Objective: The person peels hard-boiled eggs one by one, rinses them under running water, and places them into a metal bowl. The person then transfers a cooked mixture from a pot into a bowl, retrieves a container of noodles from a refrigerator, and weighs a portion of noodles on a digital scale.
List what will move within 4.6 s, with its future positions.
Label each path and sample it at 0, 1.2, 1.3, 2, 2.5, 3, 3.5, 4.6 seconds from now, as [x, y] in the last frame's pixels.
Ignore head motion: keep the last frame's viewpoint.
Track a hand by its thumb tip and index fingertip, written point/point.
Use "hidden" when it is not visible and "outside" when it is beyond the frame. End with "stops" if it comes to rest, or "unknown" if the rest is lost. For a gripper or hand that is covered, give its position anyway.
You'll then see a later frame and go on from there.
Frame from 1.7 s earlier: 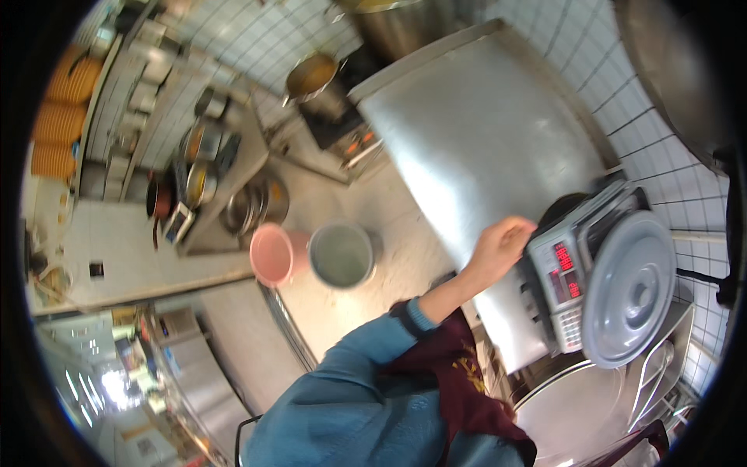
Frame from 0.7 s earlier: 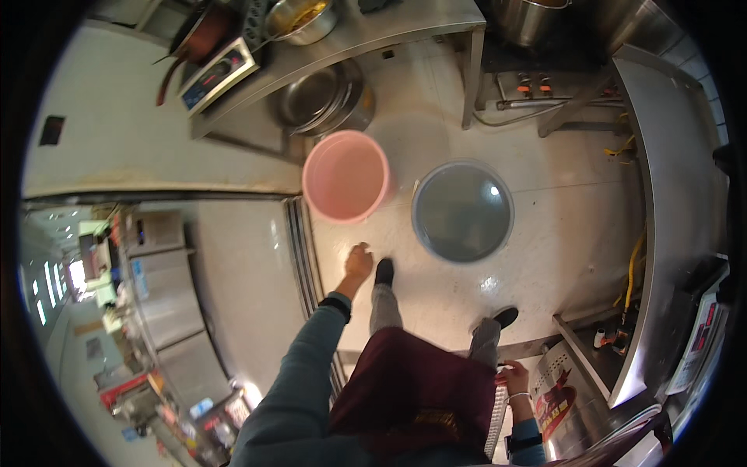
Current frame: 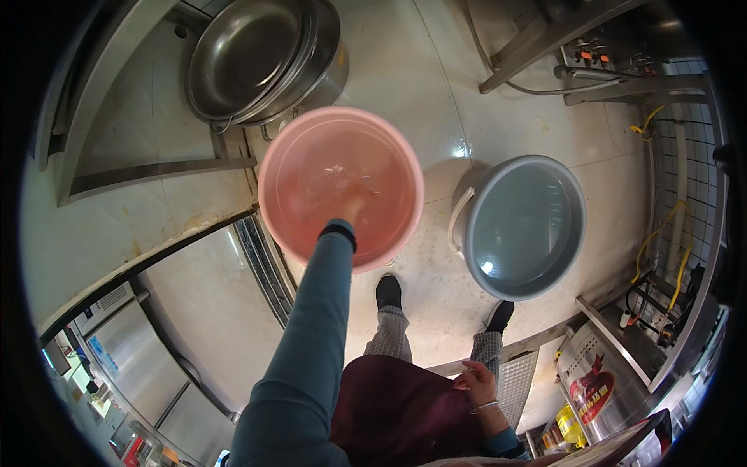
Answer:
pink plastic bucket: [341, 189] [335, 184] [337, 189] [347, 194] [359, 269] [365, 356] [375, 369] [345, 315]
left hand: [377, 193]/[372, 184] [299, 221]/[298, 216] [308, 231]/[309, 229] [280, 229]/[277, 237] [292, 246]/[280, 260] [367, 331]/[356, 345] [396, 355]/[388, 364] [321, 331]/[314, 329]
right hand: [461, 373]/[461, 363] [394, 387]/[394, 378] [388, 382]/[387, 374] [308, 396]/[312, 388] [292, 410]/[296, 402] [344, 406]/[379, 416] [335, 392]/[348, 385] [303, 427]/[307, 421]

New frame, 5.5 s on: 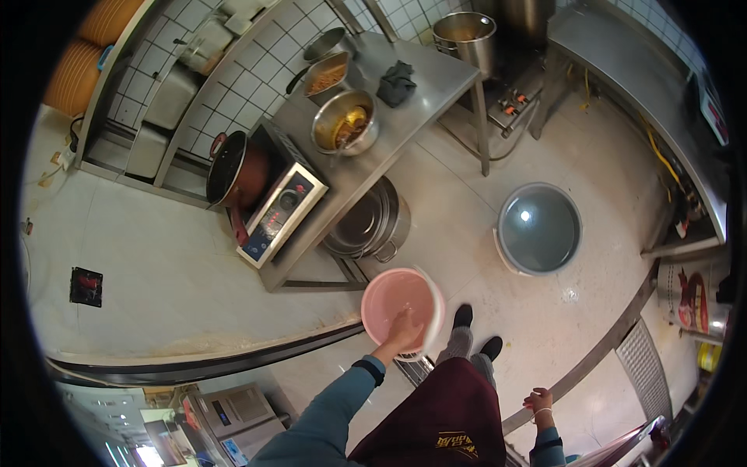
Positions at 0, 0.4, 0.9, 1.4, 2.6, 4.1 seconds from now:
pink plastic bucket: [400, 309] [416, 304] stops
gray plastic bucket: [538, 229] [538, 229] [538, 229] [538, 236] [527, 219] [413, 166]
dark gray cloth: [396, 83] [396, 83] [393, 79] [464, 191] [476, 249] hidden
left hand: [419, 320]/[411, 309] [428, 256]/[425, 250] [413, 85]/[393, 72] [455, 196]/[454, 187] [487, 234]/[489, 239] [370, 157]/[362, 161]
right hand: [530, 394]/[532, 389] [532, 346]/[531, 344] [552, 315]/[555, 319] [579, 277]/[575, 283] [579, 252]/[577, 260] [444, 138]/[448, 145]

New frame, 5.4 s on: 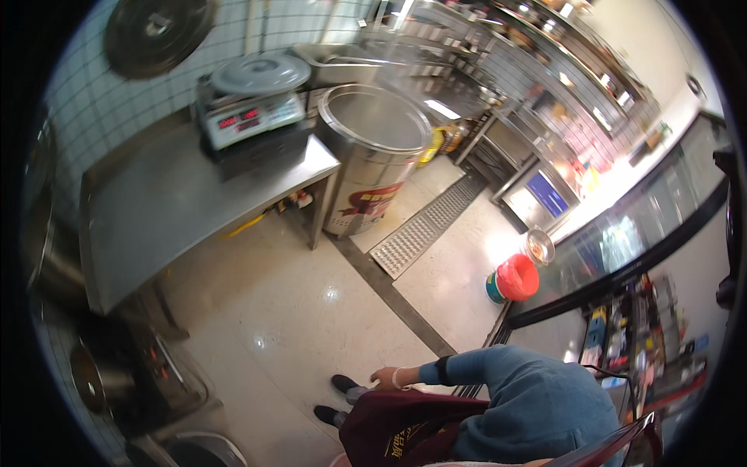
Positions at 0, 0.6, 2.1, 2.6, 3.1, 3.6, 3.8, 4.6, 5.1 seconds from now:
round gray bucket lid: [260, 74] [260, 74] [259, 441] [206, 463] stops
left hand: outside [254, 333]/[249, 333] [302, 455]/[298, 453] outside outside [366, 454]/[365, 453] [363, 447]/[359, 445] [352, 381]/[346, 374] [335, 297]/[332, 294]
right hand: [373, 389]/[369, 382] [459, 336]/[457, 337] [446, 294]/[444, 296] [449, 314]/[446, 314] [440, 342]/[439, 341] [419, 357]/[417, 355] [417, 349]/[413, 346] [468, 305]/[461, 301] [457, 293]/[451, 291]

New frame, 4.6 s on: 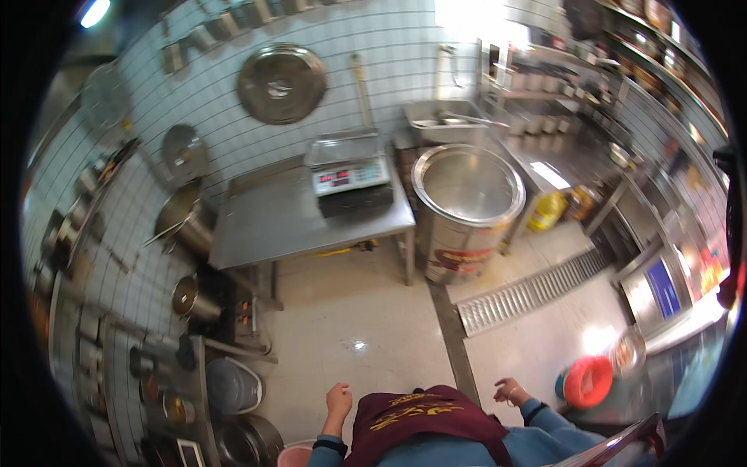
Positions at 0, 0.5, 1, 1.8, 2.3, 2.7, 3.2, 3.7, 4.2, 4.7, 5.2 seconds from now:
dark gray cloth: [186, 351] [186, 351] [186, 351] [186, 351] [204, 327] [232, 222] [286, 179] [248, 247] [262, 200] [222, 307] [134, 348]
left hand: [345, 392]/[346, 386] [356, 329]/[358, 326] [390, 305]/[392, 302] [205, 376]/[192, 377] [208, 341]/[206, 343] [228, 225]/[224, 227] [300, 185]/[304, 175] [253, 272]/[253, 275] [273, 202]/[272, 201] [237, 319]/[233, 313] [155, 383]/[150, 380]
right hand: [496, 392]/[494, 386] [491, 376]/[489, 372] [496, 353]/[494, 350] [444, 292]/[443, 292] [353, 291]/[355, 293] [311, 255]/[311, 257] [318, 263]/[318, 266] [316, 288]/[316, 289] [338, 293]/[338, 293] [340, 276]/[337, 278] [238, 295]/[233, 298]

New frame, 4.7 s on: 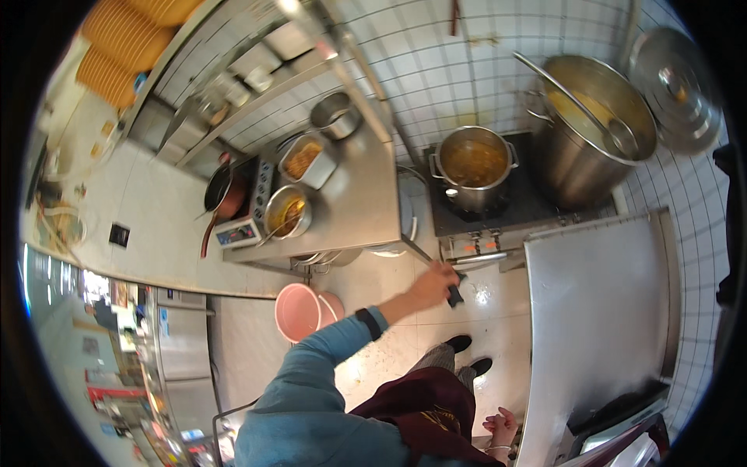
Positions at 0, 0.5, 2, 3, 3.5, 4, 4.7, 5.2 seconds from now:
dark gray cloth: [452, 287] [227, 297] hidden hidden hidden hidden hidden hidden
left hand: [446, 292]/[454, 285] [218, 339]/[217, 327] [232, 390]/[232, 385] [164, 286]/[161, 283] [177, 297]/[179, 299] [160, 216]/[160, 216] [179, 181]/[180, 182] [189, 112]/[192, 110]
right hand: [497, 417]/[500, 408] [455, 354]/[452, 340] [221, 342]/[222, 335] [185, 262]/[190, 257] [171, 222]/[173, 220] [191, 196]/[193, 196] [193, 156]/[196, 156] [196, 157]/[199, 158]

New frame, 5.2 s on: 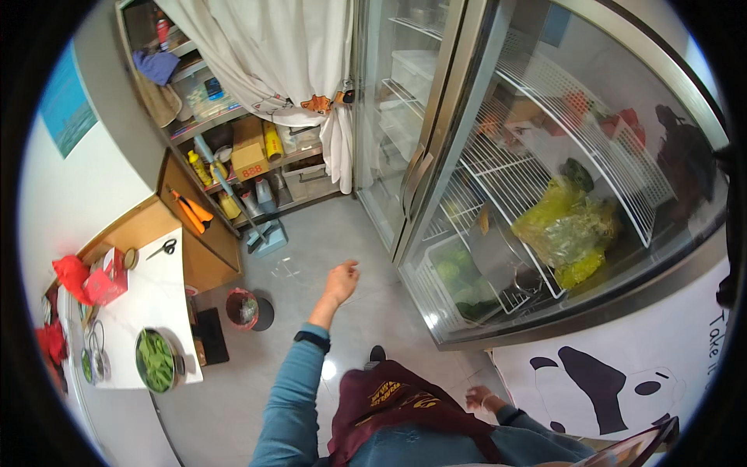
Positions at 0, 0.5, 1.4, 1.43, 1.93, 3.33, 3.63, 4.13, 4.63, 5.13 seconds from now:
glass refrigerator door: [397, 117] [403, 105] [281, 62] [282, 64] [286, 91] [308, 43] stops
white plastic noodle container: [414, 76] [414, 76] [414, 76] [414, 76] [414, 76] [391, 96] [363, 121] [292, 210] [322, 261] [365, 391]
white rectangular container lid: [417, 61] [417, 61] [426, 55] [427, 57] [434, 45] [390, 60] [367, 84] [297, 178] [309, 221] [373, 373]
left hand: [354, 272]/[353, 263] [412, 199]/[412, 187] [264, 187]/[266, 188] [261, 185]/[263, 186] [238, 188]/[237, 188] [355, 85]/[362, 91] [307, 110]/[312, 118] [238, 178]/[244, 193] [266, 208]/[266, 218] [368, 282]/[365, 285]
right hand: [465, 403]/[465, 400] [418, 332]/[422, 324] [415, 92]/[423, 79] [419, 89]/[426, 77] [459, 64]/[465, 63] [462, 81]/[483, 86] [422, 89]/[436, 102] [341, 208]/[346, 220] [308, 233]/[334, 247] [370, 396]/[381, 417]

